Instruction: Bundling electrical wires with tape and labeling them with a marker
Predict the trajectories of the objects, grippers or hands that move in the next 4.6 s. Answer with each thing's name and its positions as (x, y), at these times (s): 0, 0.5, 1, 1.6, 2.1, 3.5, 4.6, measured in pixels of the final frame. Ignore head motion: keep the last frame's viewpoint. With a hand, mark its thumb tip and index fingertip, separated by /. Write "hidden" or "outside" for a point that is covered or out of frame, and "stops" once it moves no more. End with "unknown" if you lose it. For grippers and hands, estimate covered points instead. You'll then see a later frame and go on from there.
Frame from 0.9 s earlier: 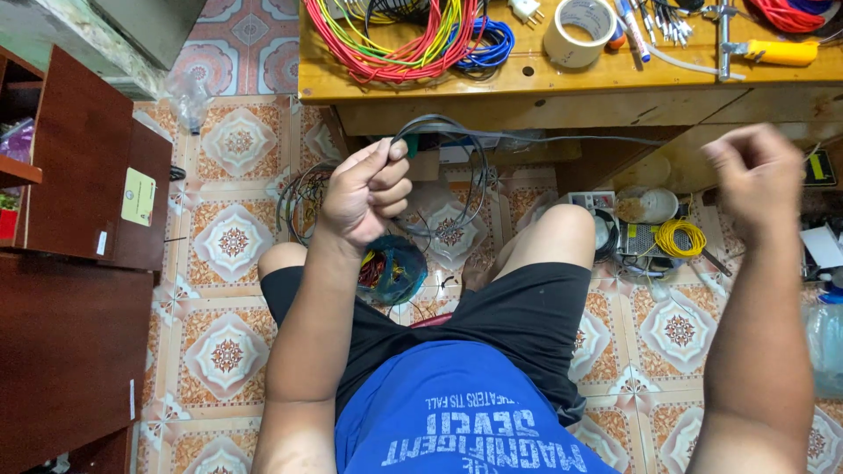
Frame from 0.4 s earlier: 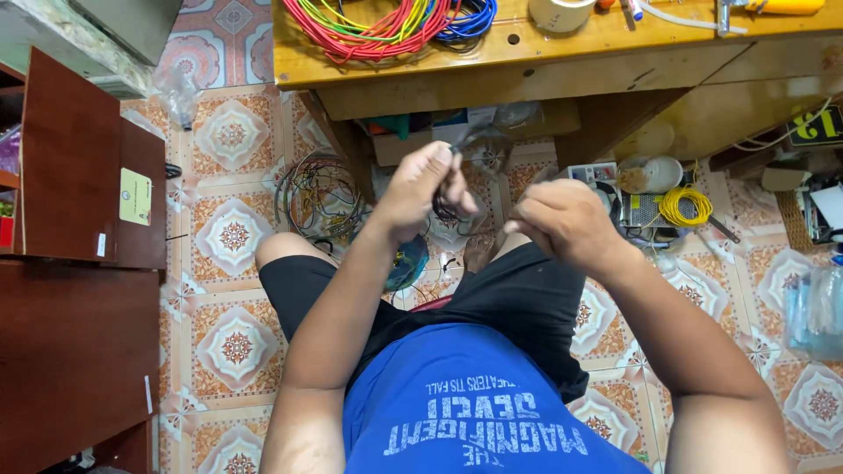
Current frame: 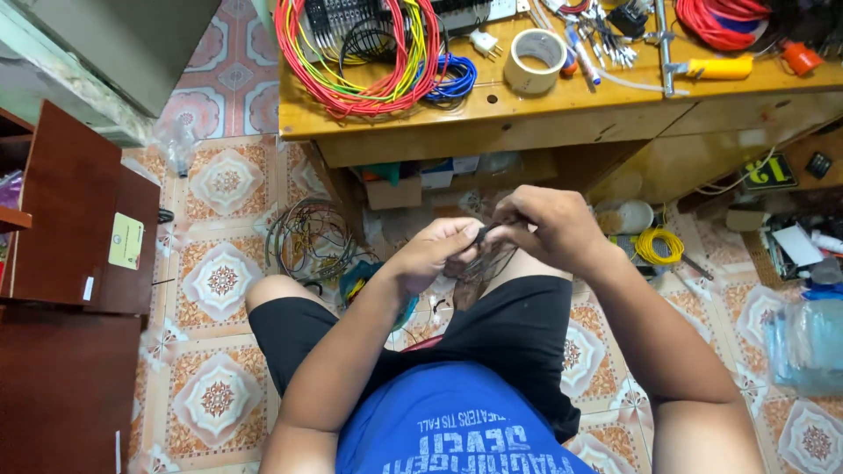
coil of thin black wire: (479, 255) (453, 241) (425, 206) (462, 285) (468, 255) (439, 264) (427, 282)
left hand: (478, 223)/(476, 248) (420, 211)/(421, 227) (381, 182)/(387, 199) (464, 221)/(468, 242) (472, 226)/(468, 248) (404, 261)/(411, 275) (403, 271)/(407, 281)
right hand: (488, 232)/(499, 219) (612, 182)/(609, 184) (617, 193)/(619, 201) (459, 262)/(476, 262) (469, 227)/(474, 221) (489, 199)/(485, 191) (504, 89)/(506, 72)

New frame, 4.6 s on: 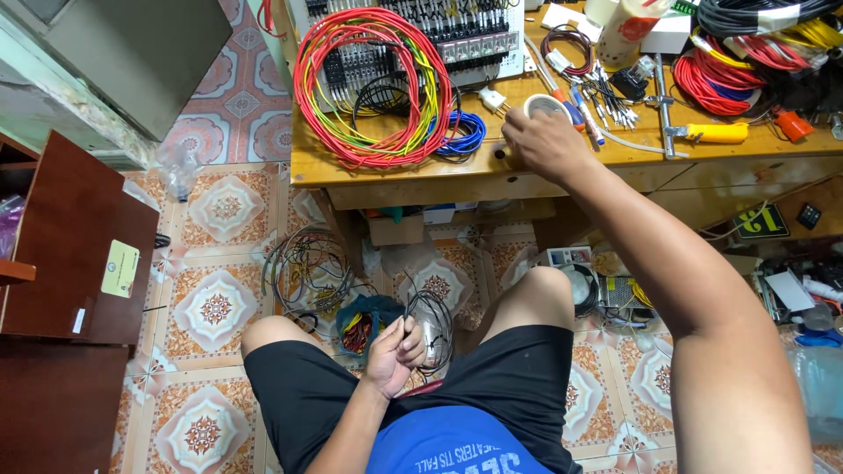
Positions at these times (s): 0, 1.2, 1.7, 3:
coil of thin black wire: (428, 332) (516, 165) (516, 156) (512, 140)
roll of beige masking tape: (545, 118) (536, 172) (543, 183) (516, 191)
left hand: (404, 320)/(408, 331) (555, 203)/(537, 191) (540, 180)/(528, 195) (536, 172)/(506, 180)
right hand: (509, 146)/(510, 131) (568, 143)/(568, 148) (568, 154)/(566, 162) (533, 172)/(544, 136)

